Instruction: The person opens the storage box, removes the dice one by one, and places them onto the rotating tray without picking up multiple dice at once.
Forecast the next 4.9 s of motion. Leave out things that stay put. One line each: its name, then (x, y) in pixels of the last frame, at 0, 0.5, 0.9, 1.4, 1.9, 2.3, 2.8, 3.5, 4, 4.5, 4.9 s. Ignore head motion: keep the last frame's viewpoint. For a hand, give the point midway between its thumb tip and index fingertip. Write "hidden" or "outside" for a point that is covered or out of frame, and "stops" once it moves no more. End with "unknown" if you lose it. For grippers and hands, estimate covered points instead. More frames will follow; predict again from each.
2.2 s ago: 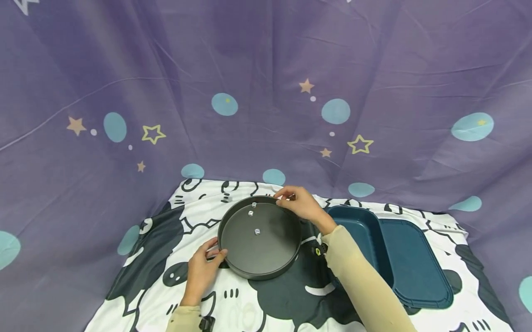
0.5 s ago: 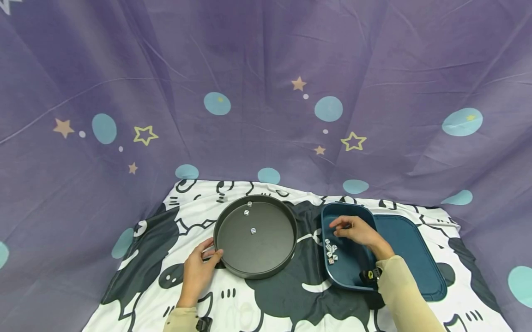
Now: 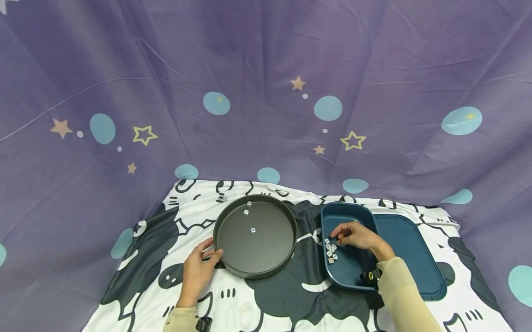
small white die: (333, 247) (333, 247) (333, 247) (334, 246) (333, 238) (331, 228) (317, 217) (284, 207) (265, 205) (256, 204) (252, 205)
right hand: (328, 241) (329, 246) (329, 247) (329, 247) (328, 239) (325, 229) (311, 217) (279, 208) (259, 206) (249, 206) (246, 206)

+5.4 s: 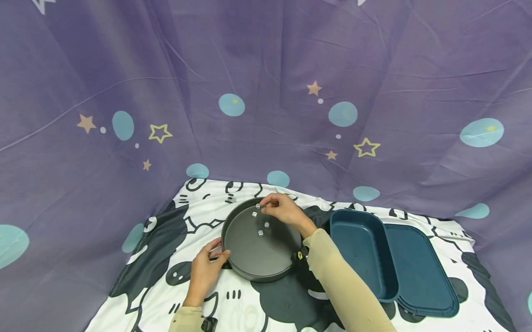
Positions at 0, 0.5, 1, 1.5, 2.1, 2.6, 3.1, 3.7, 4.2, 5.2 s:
small white die: (336, 248) (336, 248) (336, 248) (336, 248) (336, 248) (336, 248) (335, 248) (337, 242) (339, 231) (313, 213)
right hand: (255, 208) (281, 204) (315, 212) (331, 225) (332, 243) (331, 247) (330, 247) (331, 243) (333, 231) (306, 214)

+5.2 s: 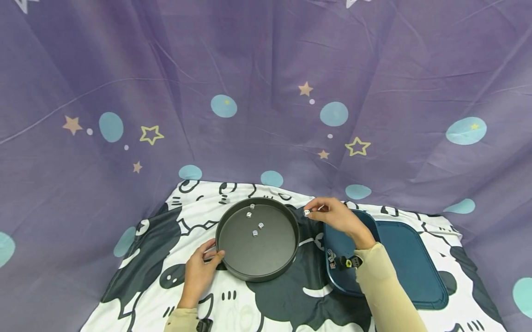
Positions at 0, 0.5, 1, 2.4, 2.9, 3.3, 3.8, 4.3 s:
small white die: (307, 212) (283, 208) (266, 207) (248, 218) stops
right hand: (300, 213) (277, 207) (259, 207) (273, 200) (312, 208) (322, 221) (326, 234) (326, 247)

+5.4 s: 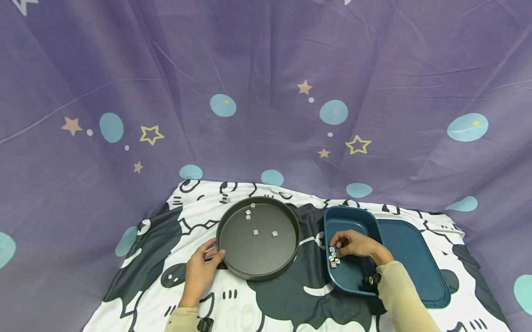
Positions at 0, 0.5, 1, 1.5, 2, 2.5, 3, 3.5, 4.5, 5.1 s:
small white die: (332, 250) (332, 250) (332, 249) (332, 248) (335, 239) (329, 228) (308, 220) (286, 215) (258, 211) (262, 230)
right hand: (328, 251) (327, 250) (326, 251) (327, 250) (329, 241) (323, 229) (302, 221) (279, 215) (251, 213) (252, 212)

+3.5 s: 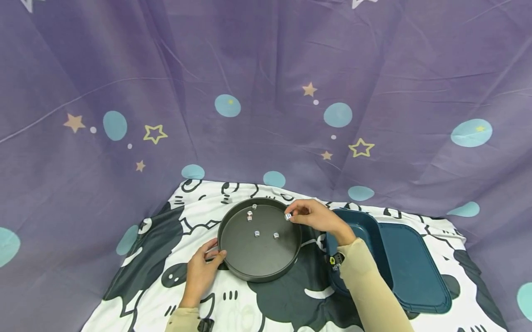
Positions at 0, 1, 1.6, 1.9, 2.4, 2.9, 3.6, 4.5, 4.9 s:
small white die: (288, 217) (260, 212) (264, 232) stops
right hand: (282, 216) (254, 213) (254, 213) (262, 211) (290, 212) (319, 218) (328, 239) (329, 257) (328, 259)

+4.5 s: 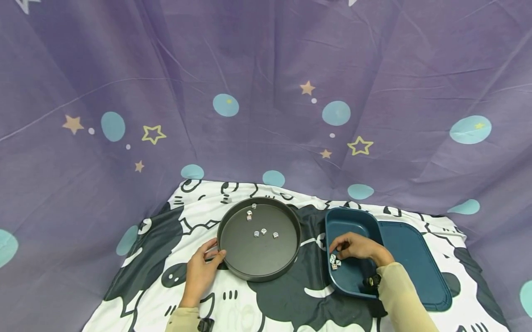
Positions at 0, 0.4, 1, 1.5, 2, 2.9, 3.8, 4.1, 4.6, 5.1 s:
small white die: (332, 256) (332, 256) (332, 255) (335, 245) (334, 235) (305, 215) (270, 208) (266, 208) (256, 208) (253, 225)
right hand: (329, 256) (328, 258) (327, 256) (329, 247) (328, 235) (299, 216) (263, 208) (259, 208) (251, 209) (249, 209)

